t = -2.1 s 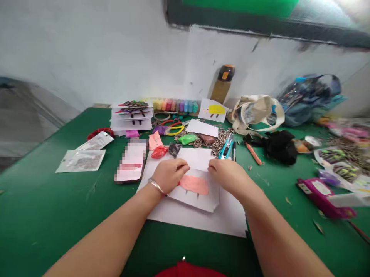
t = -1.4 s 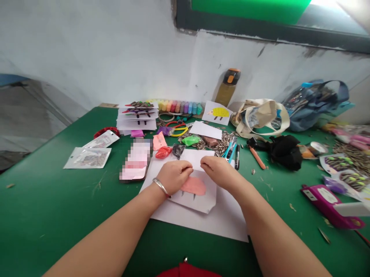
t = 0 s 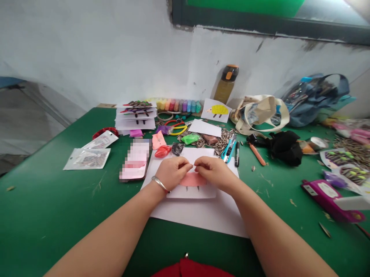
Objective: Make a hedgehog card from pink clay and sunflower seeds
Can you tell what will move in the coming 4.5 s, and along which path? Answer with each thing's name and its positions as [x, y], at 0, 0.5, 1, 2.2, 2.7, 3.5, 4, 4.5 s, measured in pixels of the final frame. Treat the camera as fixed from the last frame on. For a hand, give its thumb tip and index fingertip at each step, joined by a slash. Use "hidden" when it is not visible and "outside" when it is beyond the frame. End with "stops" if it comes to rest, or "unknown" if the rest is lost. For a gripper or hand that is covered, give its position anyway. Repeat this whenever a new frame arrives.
white card with pink clay hedgehog: [192, 183] [191, 183] [191, 183] [192, 182] [198, 177] stops
left hand: [191, 165]/[190, 169] [190, 164]/[189, 168] [188, 163]/[191, 165] [186, 166]/[188, 170] [188, 164]/[189, 163] [195, 165]/[193, 169] [197, 166]/[194, 172] [191, 161]/[190, 160]
right hand: [201, 169]/[194, 168] [198, 167]/[202, 171] [200, 167]/[194, 169] [204, 164]/[204, 168] [207, 154]/[203, 156] [195, 167]/[186, 162] [196, 169]/[190, 168] [208, 157]/[205, 157]

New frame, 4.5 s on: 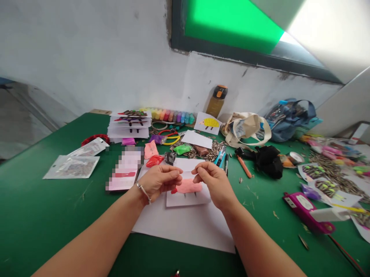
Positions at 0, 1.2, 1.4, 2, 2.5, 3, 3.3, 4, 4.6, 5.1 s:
right hand: [198, 169]/[196, 169] [196, 174]/[197, 181] [196, 174]/[198, 182] [198, 173]/[196, 176] [198, 173]/[196, 177] [198, 174]/[196, 176] [198, 174]/[196, 177] [198, 174]/[198, 178] [198, 173]/[201, 181] [200, 185]/[200, 192]

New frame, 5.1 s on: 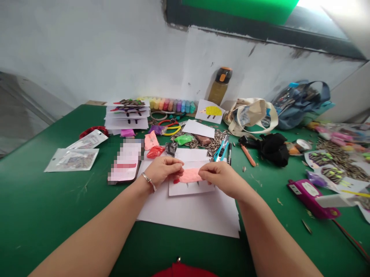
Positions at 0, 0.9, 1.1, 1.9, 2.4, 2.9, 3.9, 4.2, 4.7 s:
right hand: [202, 174]/[202, 181] [206, 185]/[201, 190] [204, 184]/[198, 190] [201, 181]/[196, 186] [204, 187]/[205, 186] [206, 186]/[204, 187] [202, 181]/[207, 186] [201, 180]/[207, 186] [206, 183]/[209, 188]

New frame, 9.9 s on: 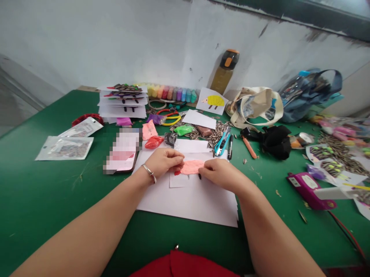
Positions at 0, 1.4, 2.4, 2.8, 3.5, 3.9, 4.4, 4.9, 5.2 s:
right hand: [202, 171]/[211, 179] [214, 171]/[202, 171] [218, 173]/[202, 170] [221, 168]/[207, 167] [203, 174]/[209, 181] [204, 174]/[207, 181] [205, 174]/[210, 183] [202, 174]/[205, 182] [205, 174]/[213, 183]

